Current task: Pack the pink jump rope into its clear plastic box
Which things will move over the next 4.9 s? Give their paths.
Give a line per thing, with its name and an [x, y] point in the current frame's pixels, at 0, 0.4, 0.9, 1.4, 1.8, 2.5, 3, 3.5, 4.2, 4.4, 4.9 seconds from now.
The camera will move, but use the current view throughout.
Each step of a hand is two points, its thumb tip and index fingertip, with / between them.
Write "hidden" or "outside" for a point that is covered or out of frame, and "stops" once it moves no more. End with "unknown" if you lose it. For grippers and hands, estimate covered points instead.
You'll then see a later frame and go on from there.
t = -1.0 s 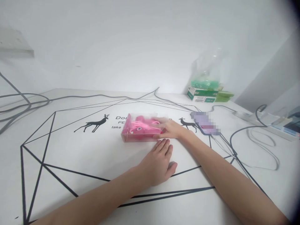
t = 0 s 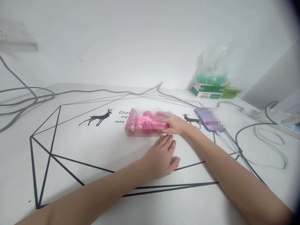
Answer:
pink jump rope: [152, 122] [156, 123] [155, 122] [157, 122] [159, 121] [158, 121] [160, 121] [163, 123] [169, 122] [169, 122] [172, 122]
right hand: [160, 132]/[153, 120] [162, 131]/[158, 121] [157, 132]/[149, 120] [159, 131]/[154, 123] [161, 131]/[155, 121] [160, 130]/[152, 119] [163, 131]/[154, 119] [165, 131]/[161, 121] [169, 131]/[172, 123] [168, 132]/[170, 122] [171, 132]/[172, 120]

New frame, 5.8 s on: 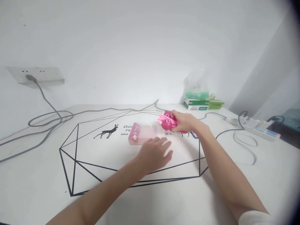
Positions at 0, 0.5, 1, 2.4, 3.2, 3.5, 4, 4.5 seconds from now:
pink jump rope: [171, 122] [160, 119] [151, 120] [149, 123] [146, 125] stops
left hand: [171, 151]/[171, 145] [160, 123]/[153, 112] [149, 119]/[144, 111] [145, 117]/[138, 110] [142, 118]/[139, 109] [142, 118]/[139, 109] [144, 119]/[140, 108] [147, 119]/[140, 110]
right hand: [171, 131]/[173, 120] [160, 127]/[163, 117] [157, 121]/[156, 112] [147, 134]/[147, 124] [149, 136]/[145, 132] [150, 135]/[145, 132] [146, 134]/[144, 132] [142, 136]/[141, 131]

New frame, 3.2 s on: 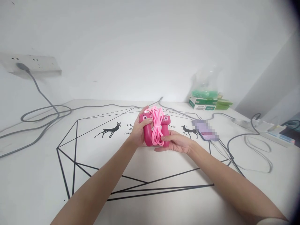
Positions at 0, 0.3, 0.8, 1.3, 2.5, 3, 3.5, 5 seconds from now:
left hand: [152, 118]/[148, 107] [152, 118]/[147, 107] [154, 120]/[148, 107] [158, 120]/[149, 109] [150, 114]/[145, 111] [148, 114]/[143, 110] [149, 114]/[144, 109] [142, 110]/[146, 108]
right hand: [160, 139]/[154, 134] [161, 139]/[154, 135] [157, 137]/[153, 134] [152, 140]/[150, 133] [156, 139]/[152, 134] [164, 136]/[156, 133] [164, 136]/[156, 134] [154, 142]/[152, 136]

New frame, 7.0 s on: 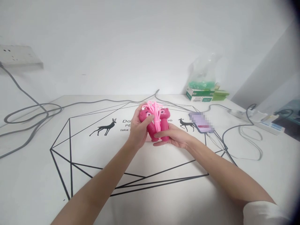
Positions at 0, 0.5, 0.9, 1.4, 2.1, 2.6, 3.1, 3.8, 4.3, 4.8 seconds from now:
pink jump rope: [156, 121] [155, 125] [151, 133] [152, 127] [154, 122] [154, 124] [158, 123] [177, 124] [181, 121] [183, 118]
left hand: [155, 115]/[149, 104] [147, 109]/[146, 103] [154, 124]/[155, 113] [153, 119]/[147, 117] [150, 115]/[144, 115] [151, 118]/[146, 119] [155, 120]/[150, 118] [166, 132]/[161, 121] [162, 135]/[165, 123] [161, 129]/[162, 117]
right hand: [155, 137]/[151, 129] [158, 141]/[153, 134] [155, 151]/[151, 144] [157, 139]/[155, 127] [161, 116]/[163, 115] [169, 113]/[166, 116] [167, 113]/[168, 114] [184, 117]/[185, 118] [189, 115]/[189, 115] [192, 112]/[192, 113]

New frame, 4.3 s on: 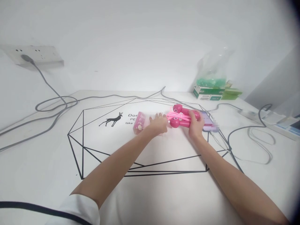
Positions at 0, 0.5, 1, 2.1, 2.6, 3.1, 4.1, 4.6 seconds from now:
pink jump rope: [183, 117] [185, 115] [175, 121] [172, 124] [171, 124] [169, 124] [165, 125] [159, 125]
left hand: [164, 130]/[167, 118] [162, 124]/[164, 113] [163, 125]/[165, 117] [163, 125]/[166, 116] [163, 125]/[165, 116] [164, 126]/[165, 116] [164, 134]/[165, 120] [163, 134]/[163, 119]
right hand: [191, 112]/[191, 111] [194, 109]/[195, 109] [182, 115]/[182, 115] [176, 118]/[175, 119] [176, 120]/[171, 117] [170, 133]/[167, 120] [169, 132]/[167, 118] [164, 133]/[163, 118]

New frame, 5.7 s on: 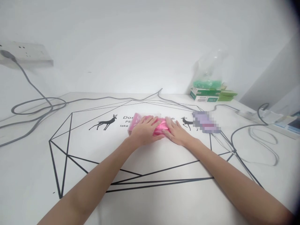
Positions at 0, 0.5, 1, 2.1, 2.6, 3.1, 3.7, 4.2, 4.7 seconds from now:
right hand: [162, 132]/[164, 118] [165, 133]/[164, 120] [164, 134]/[161, 123] [166, 132]/[161, 122] [164, 132]/[158, 124] [163, 132]/[158, 126] [164, 130]/[160, 119] [163, 130]/[159, 121] [162, 135]/[159, 122]

